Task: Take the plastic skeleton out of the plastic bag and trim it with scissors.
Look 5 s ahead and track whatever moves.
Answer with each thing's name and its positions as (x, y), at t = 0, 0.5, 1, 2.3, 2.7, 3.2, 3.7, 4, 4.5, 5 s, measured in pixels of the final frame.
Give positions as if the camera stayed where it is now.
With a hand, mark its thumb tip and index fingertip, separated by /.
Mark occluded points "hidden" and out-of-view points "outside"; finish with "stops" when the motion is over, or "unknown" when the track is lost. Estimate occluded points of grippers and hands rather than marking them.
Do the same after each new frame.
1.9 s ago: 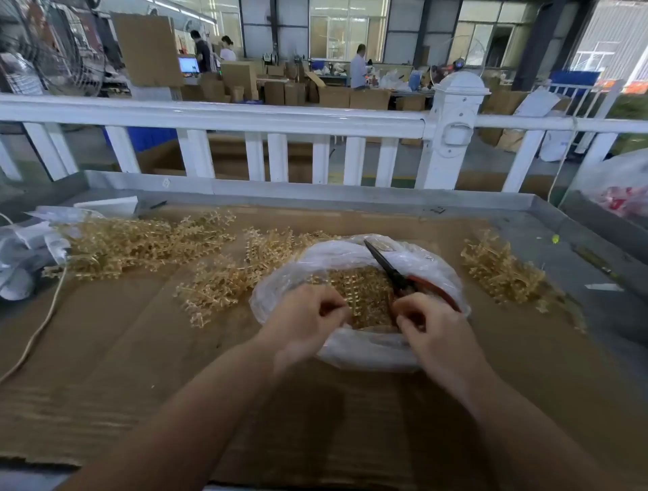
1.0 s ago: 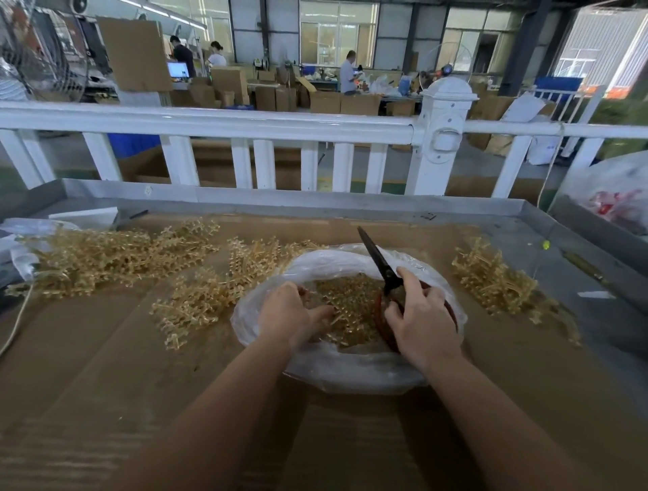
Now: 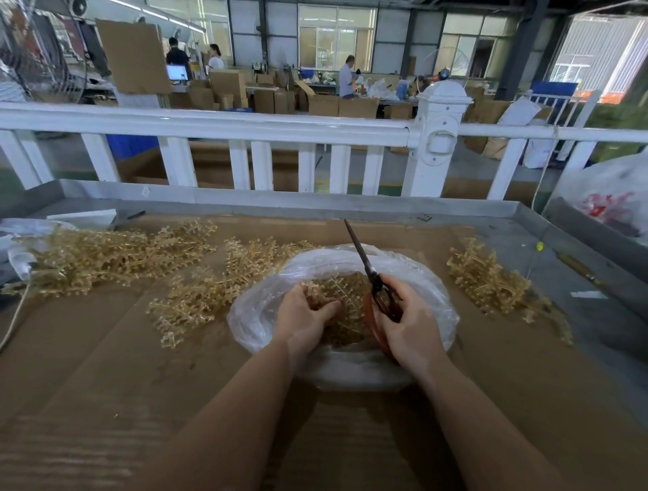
red-handled scissors: (382, 289) (379, 287) (368, 297) (368, 303) (369, 303) (370, 299) (364, 305) (363, 307) (358, 305) (359, 303)
golden plastic branch skeleton: (334, 295) (330, 293) (333, 292) (300, 269) (302, 267) (309, 273) (305, 276) (305, 278) (309, 281) (312, 285)
left hand: (342, 301)/(326, 294) (343, 300)/(327, 293) (352, 313)/(332, 295) (325, 269)/(303, 265) (324, 270)/(309, 261) (328, 281)/(307, 263) (325, 285)/(314, 277) (322, 284)/(318, 281) (324, 282)/(323, 280) (327, 288)/(327, 285)
right hand: (370, 309)/(374, 273) (368, 305)/(370, 272) (360, 319)/(365, 280) (341, 309)/(357, 300) (343, 306)/(359, 304) (350, 303)/(360, 299) (337, 315)/(356, 306) (337, 318)/(357, 309) (334, 315)/(354, 307) (335, 314)/(354, 304)

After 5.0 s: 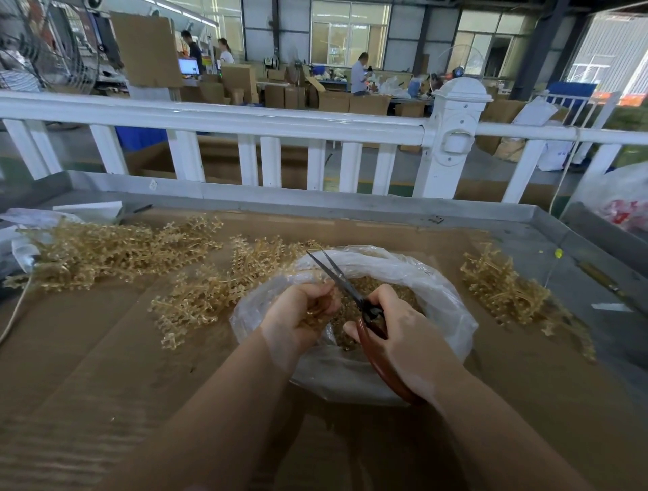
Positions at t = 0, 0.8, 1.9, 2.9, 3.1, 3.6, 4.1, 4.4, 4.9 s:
red-handled scissors: (369, 311) (374, 321) (377, 325) (377, 321) (377, 320) (373, 315) (377, 303) (372, 306) (371, 306)
golden plastic branch skeleton: (319, 289) (316, 286) (318, 290) (325, 290) (325, 285) (322, 287) (334, 276) (330, 279) (329, 281)
left hand: (335, 292)/(335, 289) (335, 286)/(329, 284) (338, 297)/(338, 290) (342, 296)/(341, 290) (342, 288)/(341, 287) (346, 297)/(347, 292) (347, 272)/(342, 272) (339, 280)/(339, 279) (343, 285)/(344, 283)
right hand: (343, 321)/(363, 311) (351, 326)/(370, 317) (351, 333)/(374, 322) (350, 328)/(376, 316) (351, 325)/(375, 315) (346, 321)/(370, 313) (351, 306)/(373, 299) (345, 314)/(367, 301) (344, 311)/(367, 302)

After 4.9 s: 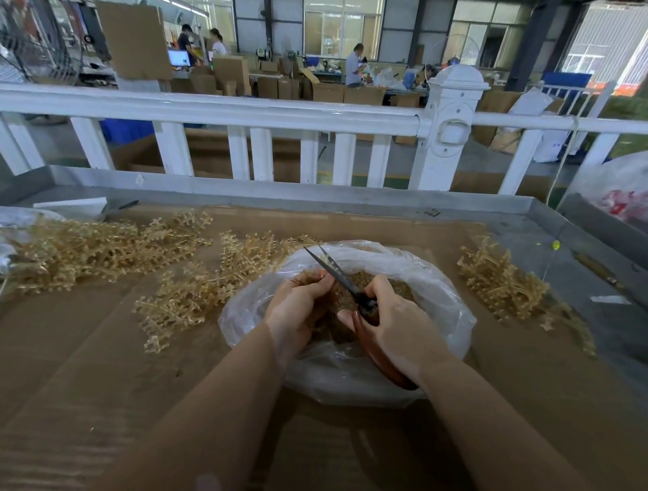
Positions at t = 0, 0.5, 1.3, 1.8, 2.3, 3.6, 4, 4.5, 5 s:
red-handled scissors: (366, 304) (364, 305) (364, 303) (363, 303) (365, 303) (369, 283) (399, 263) (389, 269) (389, 293)
golden plastic branch skeleton: (322, 278) (323, 278) (324, 281) (325, 282) (326, 281) (334, 280) (346, 280) (344, 277) (341, 274)
left hand: (337, 282)/(337, 280) (338, 281)/(339, 275) (342, 284)/(346, 281) (339, 285)/(345, 282) (338, 285)/(346, 283) (347, 285)/(350, 286) (346, 296)/(341, 280) (351, 301)/(325, 274) (341, 288)/(334, 279)
right hand: (337, 309)/(361, 300) (336, 307)/(362, 297) (336, 305)/(360, 295) (333, 307)/(356, 298) (335, 306)/(358, 296) (344, 284)/(358, 270) (377, 273)/(390, 254) (368, 278)/(381, 259) (356, 294)/(375, 286)

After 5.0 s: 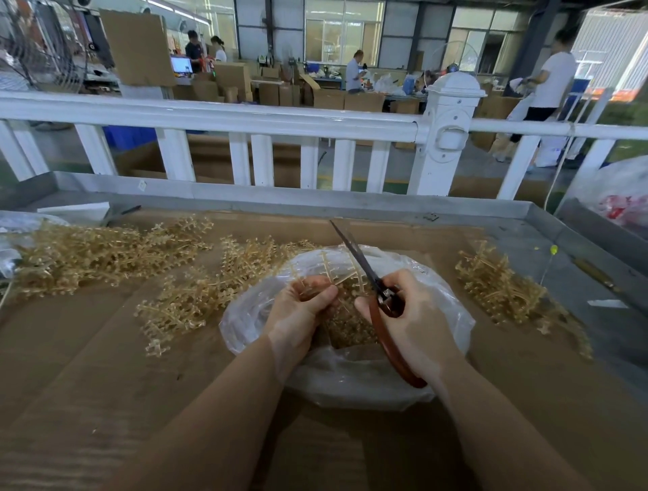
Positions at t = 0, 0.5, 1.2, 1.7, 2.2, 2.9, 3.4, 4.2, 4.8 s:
red-handled scissors: (385, 297) (371, 318) (368, 320) (366, 320) (364, 320) (363, 324) (362, 319) (362, 318) (358, 316)
golden plastic branch skeleton: (338, 278) (327, 276) (319, 278) (319, 278) (319, 279) (322, 280) (326, 279) (320, 286) (326, 286)
left hand: (339, 292)/(332, 283) (325, 286)/(322, 279) (325, 289)/(323, 282) (325, 289)/(327, 281) (322, 289)/(318, 281) (323, 288)/(319, 282) (323, 284)/(328, 281) (316, 284)/(319, 283) (323, 286)/(326, 284)
right hand: (353, 297)/(372, 290) (345, 328)/(366, 317) (339, 333)/(365, 321) (345, 330)/(361, 313) (349, 327)/(357, 298) (353, 328)/(360, 307) (339, 323)/(357, 308) (338, 325)/(359, 300) (337, 318)/(353, 297)

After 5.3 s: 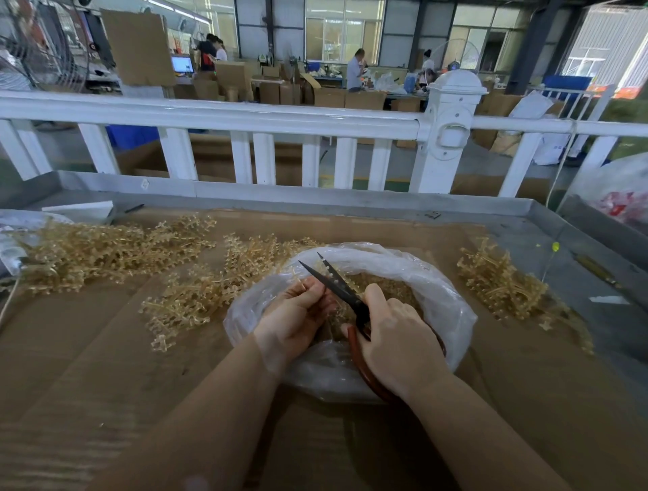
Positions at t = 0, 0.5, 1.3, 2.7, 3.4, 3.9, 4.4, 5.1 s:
left hand: (325, 286)/(327, 284) (327, 282)/(331, 286) (334, 285)/(334, 287) (338, 303)/(343, 289) (343, 314)/(339, 288) (339, 308)/(336, 281) (331, 304)/(324, 283) (322, 300)/(317, 277)
right hand: (343, 313)/(358, 291) (340, 305)/(353, 287) (349, 306)/(360, 298) (352, 328)/(378, 308) (353, 325)/(376, 307) (353, 325)/(377, 306) (344, 323)/(371, 310) (343, 337)/(363, 319)

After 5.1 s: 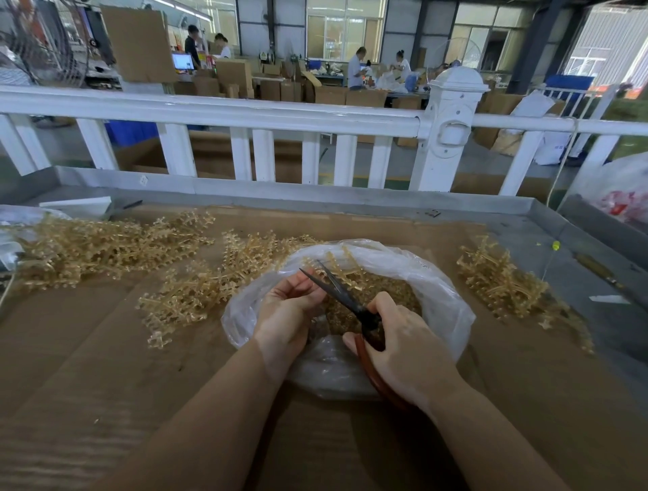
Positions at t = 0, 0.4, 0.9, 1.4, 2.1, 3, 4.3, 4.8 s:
left hand: (321, 297)/(317, 273) (322, 297)/(317, 275) (316, 293)/(313, 270) (317, 294)/(314, 271) (325, 297)/(320, 277) (323, 289)/(316, 280) (325, 294)/(325, 275) (321, 283)/(321, 281)
right hand: (342, 334)/(362, 316) (339, 329)/(360, 308) (337, 334)/(358, 314) (335, 329)/(357, 310) stops

